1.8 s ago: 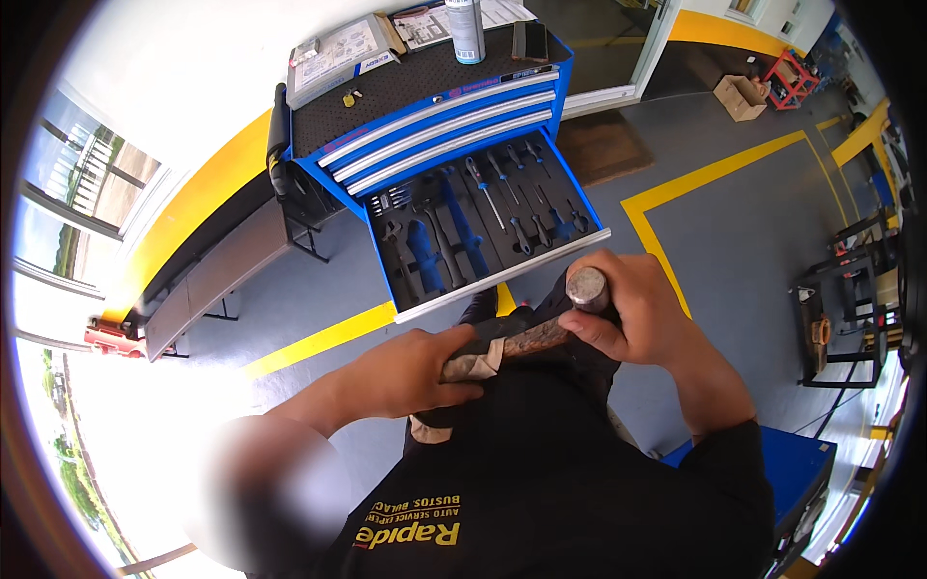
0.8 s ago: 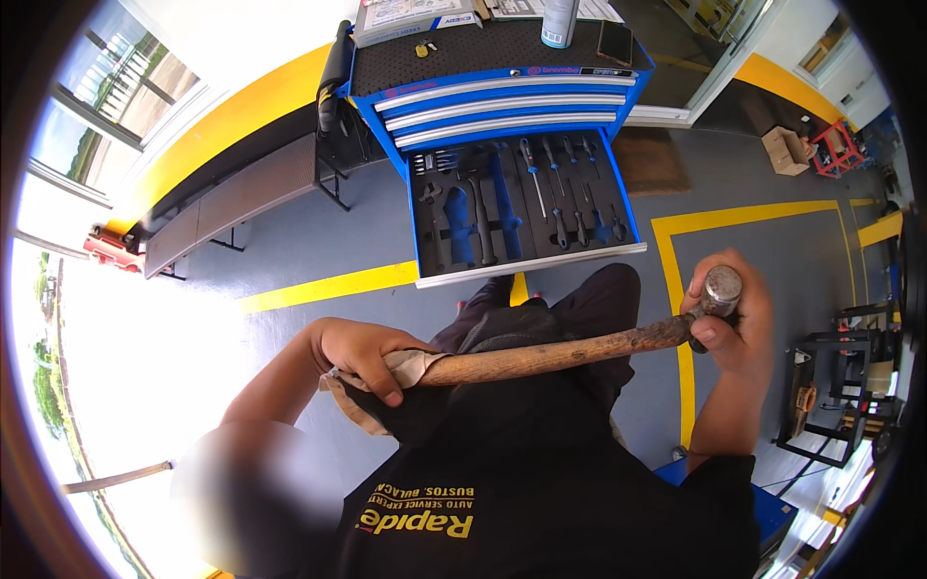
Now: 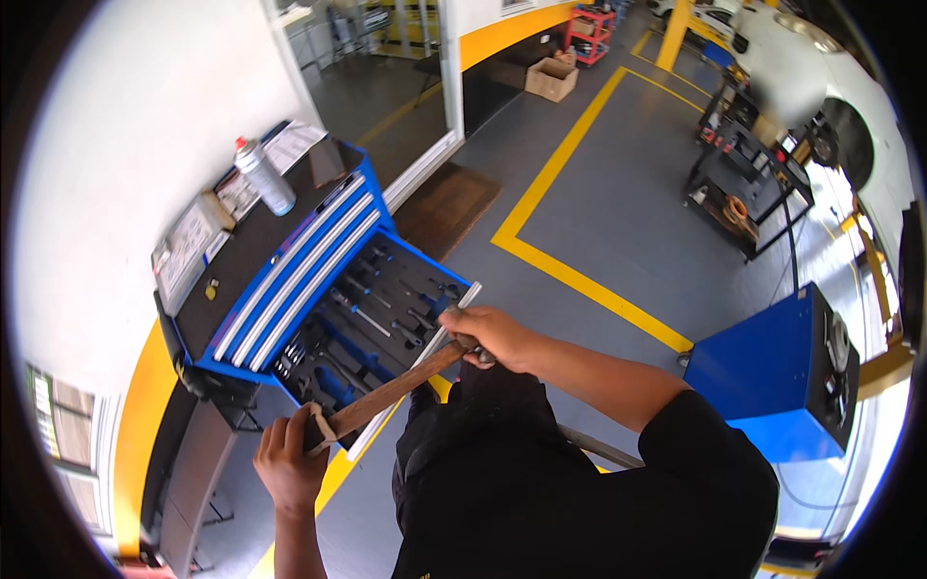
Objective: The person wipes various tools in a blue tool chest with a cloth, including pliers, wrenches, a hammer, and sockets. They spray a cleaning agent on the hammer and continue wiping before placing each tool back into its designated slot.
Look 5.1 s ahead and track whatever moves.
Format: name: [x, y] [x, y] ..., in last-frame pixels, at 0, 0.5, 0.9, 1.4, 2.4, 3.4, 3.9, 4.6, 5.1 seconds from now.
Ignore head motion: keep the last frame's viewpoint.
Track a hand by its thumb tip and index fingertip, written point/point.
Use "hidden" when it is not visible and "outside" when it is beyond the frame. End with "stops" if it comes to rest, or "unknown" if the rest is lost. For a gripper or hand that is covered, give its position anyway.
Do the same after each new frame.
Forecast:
wooden-handled ball-peen hammer: [394, 391] [391, 434] [374, 442] [383, 418] [373, 444] [422, 441] [403, 386] [432, 373] [391, 383]
black cloth with beige trim: [317, 428] [365, 467] [337, 455] [291, 428] [356, 440] [354, 512] [298, 470] [451, 419] [432, 387]
left hand: [318, 438]/[305, 413] [364, 471]/[362, 446] [344, 463]/[339, 435] [302, 429]/[293, 410] [437, 426]/[417, 408] [373, 523]/[358, 480] [302, 464]/[289, 448] [450, 414]/[430, 380] [421, 400]/[404, 379]
right hand: [441, 317]/[450, 340] [428, 434]/[431, 388] [416, 450]/[423, 412] [447, 367]/[451, 376] [420, 402]/[427, 396] [478, 396]/[481, 348] [489, 320]/[495, 292] [473, 266]/[432, 286] [416, 361]/[431, 365]

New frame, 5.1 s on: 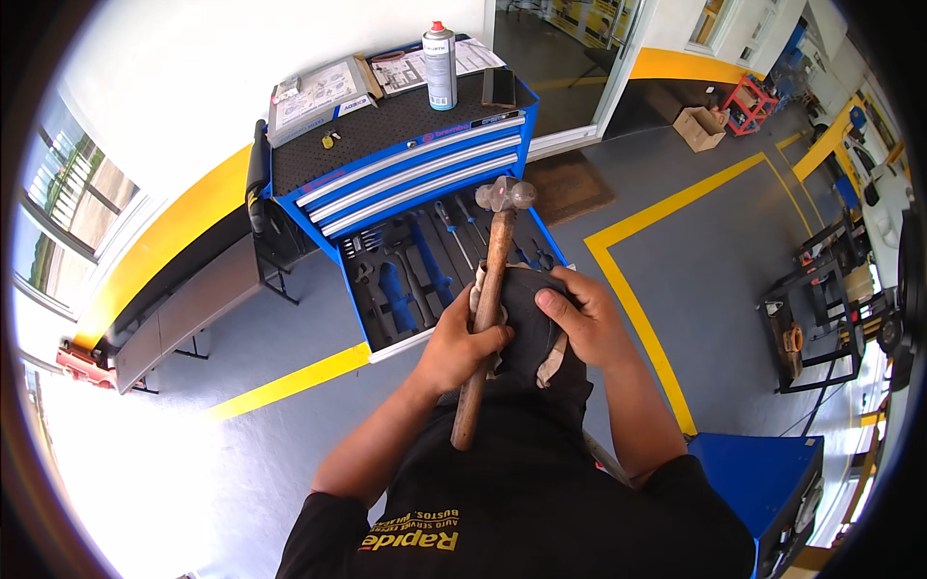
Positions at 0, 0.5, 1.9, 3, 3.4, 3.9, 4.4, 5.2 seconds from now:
wooden-handled ball-peen hammer: [488, 304] [485, 351] [534, 349] [547, 340] [500, 387] [482, 351] [502, 350] [498, 323]
black cloth with beige trim: [530, 326] [599, 299] [602, 291] [638, 272] [606, 335] [560, 305] [574, 270] [554, 257]
left hand: [511, 333]/[500, 306] [514, 369]/[525, 333] [532, 397]/[514, 400] [496, 386]/[486, 371] [436, 420]/[432, 406] [443, 394]/[429, 382] [460, 392]/[448, 383] [462, 384]/[450, 379]
right hand: [539, 292]/[543, 304] [654, 242]/[615, 239] [608, 251]/[583, 260] [608, 266]/[617, 254] [618, 322]/[583, 331] [550, 310]/[558, 272] [577, 251]/[571, 252] [571, 226]/[541, 247]

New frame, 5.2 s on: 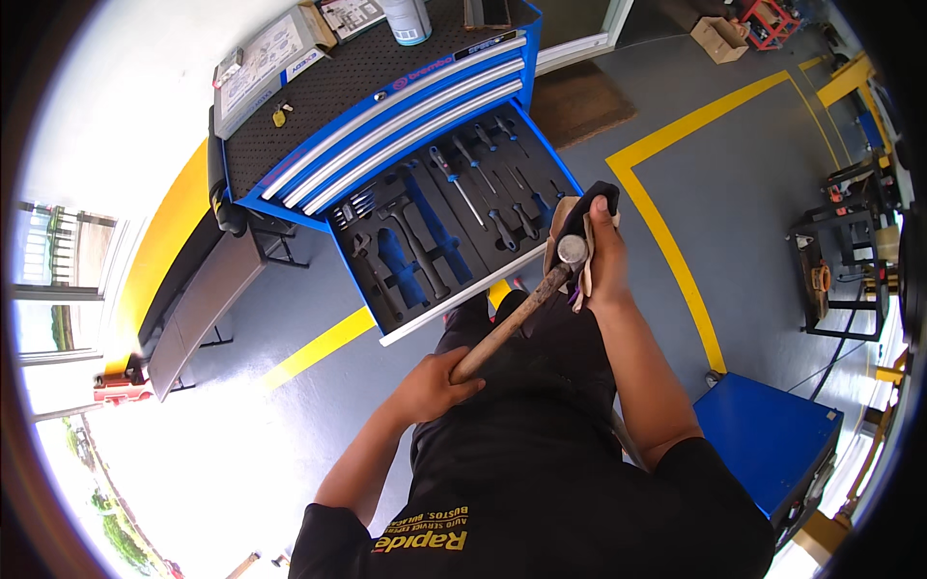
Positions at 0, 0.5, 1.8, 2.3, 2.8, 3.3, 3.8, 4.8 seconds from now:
wooden-handled ball-peen hammer: [516, 320] [460, 267] [435, 227] stops
black cloth with beige trim: [582, 232] [503, 216] [499, 268] [500, 266] [502, 268] [501, 266] [502, 264] [463, 261]
left hand: [480, 385]/[467, 376] [467, 324]/[462, 328] [456, 269]/[442, 263] [439, 265]/[435, 265] [368, 229]/[353, 214] [371, 226]/[356, 214] [360, 225]/[355, 221] [478, 327]/[469, 280]
right hand: [603, 191]/[566, 217] [500, 180]/[492, 206] [490, 243]/[497, 260] [492, 241]/[497, 259] [495, 245]/[499, 261] [493, 244]/[498, 258] [501, 231]/[497, 247] [457, 280]/[453, 242]

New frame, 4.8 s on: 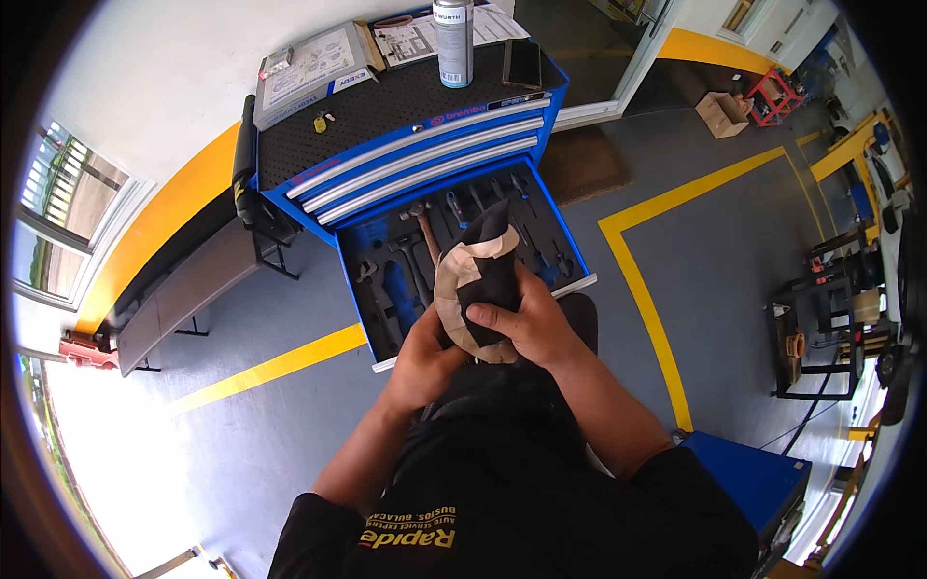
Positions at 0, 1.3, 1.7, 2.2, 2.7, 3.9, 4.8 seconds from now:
black cloth with beige trim: [481, 282] [520, 280] [495, 302] [462, 294] [484, 264] [490, 292] [497, 305]
punch and chisel set in black holder: hidden [486, 335] [470, 335] [450, 332] [427, 302] [367, 255] [372, 241]
left hand: [482, 343]/[478, 303] [500, 354]/[498, 341] [493, 347]/[490, 328] [465, 335]/[470, 327] [417, 300]/[442, 303] [359, 259]/[358, 251] [364, 239]/[361, 233]
right hand: [475, 296]/[473, 266] [530, 271]/[507, 263] [487, 308]/[484, 282] [465, 287]/[458, 277] [497, 248]/[481, 251] [484, 298]/[495, 278] [491, 307]/[500, 288]

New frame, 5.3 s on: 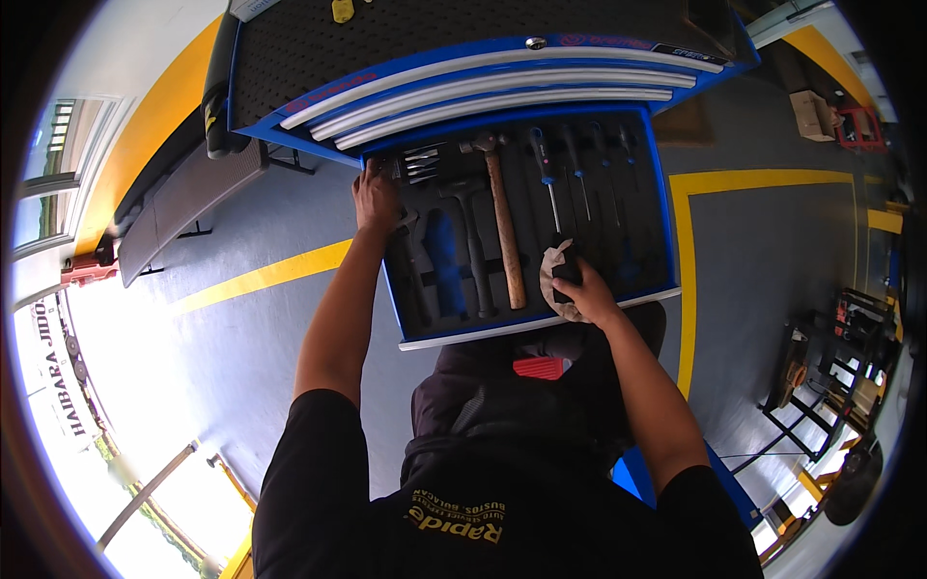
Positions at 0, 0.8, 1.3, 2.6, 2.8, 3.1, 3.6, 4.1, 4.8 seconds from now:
black cloth with beige trim: [561, 278] [487, 303] [413, 175] [402, 170] [419, 169] [451, 216] [675, 232] [606, 240] [598, 182]
left hand: [394, 181]/[392, 158] [465, 268]/[488, 273] [450, 180]/[426, 152] [433, 183]/[415, 158] [441, 187]/[438, 165] [421, 204]/[446, 201] [425, 308]/[411, 280] [442, 348]/[434, 313] [436, 358]/[429, 335]
right hand: [554, 284]/[566, 257] [508, 284]/[503, 289] [538, 280]/[545, 273] [535, 284]/[537, 280] [533, 283]/[536, 279] [536, 281]/[538, 273] [652, 252]/[666, 233] [588, 247]/[598, 235] [595, 176]/[599, 162]

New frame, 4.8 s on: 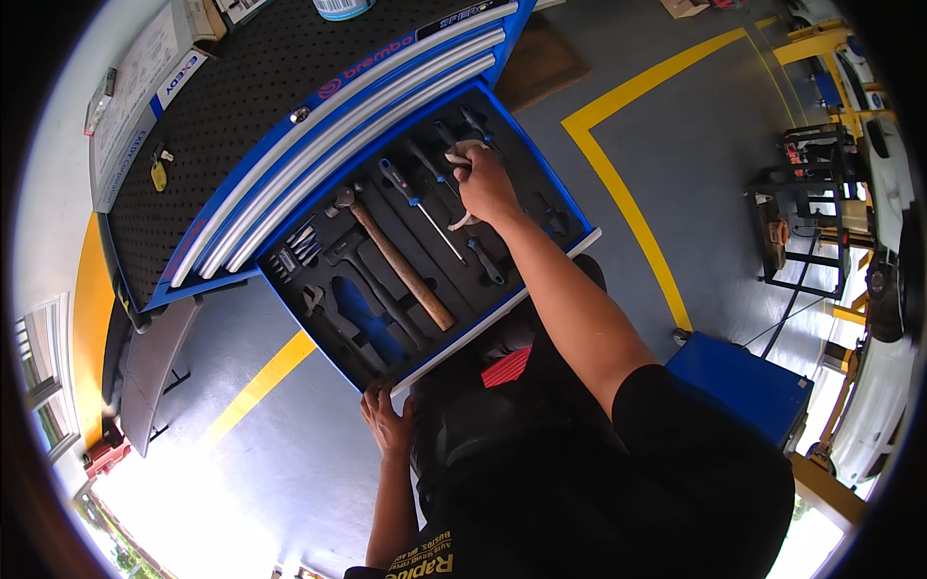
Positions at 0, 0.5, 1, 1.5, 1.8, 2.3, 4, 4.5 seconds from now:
black cloth with beige trim: [465, 177] [549, 193] [503, 223] [480, 256] [482, 185] [389, 267] [529, 230] [444, 322]
blue drawer with hammers and screwdrivers: [423, 240] [423, 240] [388, 193] [366, 184] [375, 177] hidden hidden hidden
blue drawer with socket set: hidden hidden hidden [373, 193] [386, 187] [399, 204] [413, 230] [413, 230]
left hand: [408, 402]/[391, 386] [393, 387]/[368, 375] [319, 307]/[298, 318] [323, 232]/[319, 222] [334, 244]/[328, 231] [379, 345]/[383, 335] [449, 258]/[455, 253] [431, 282]/[452, 272]
right hand: [459, 173]/[457, 157] [535, 215]/[531, 198] [556, 210]/[520, 196] [519, 228]/[497, 218] [492, 177]/[488, 167] [381, 292]/[371, 279] [526, 213]/[524, 214] [514, 223]/[522, 221]

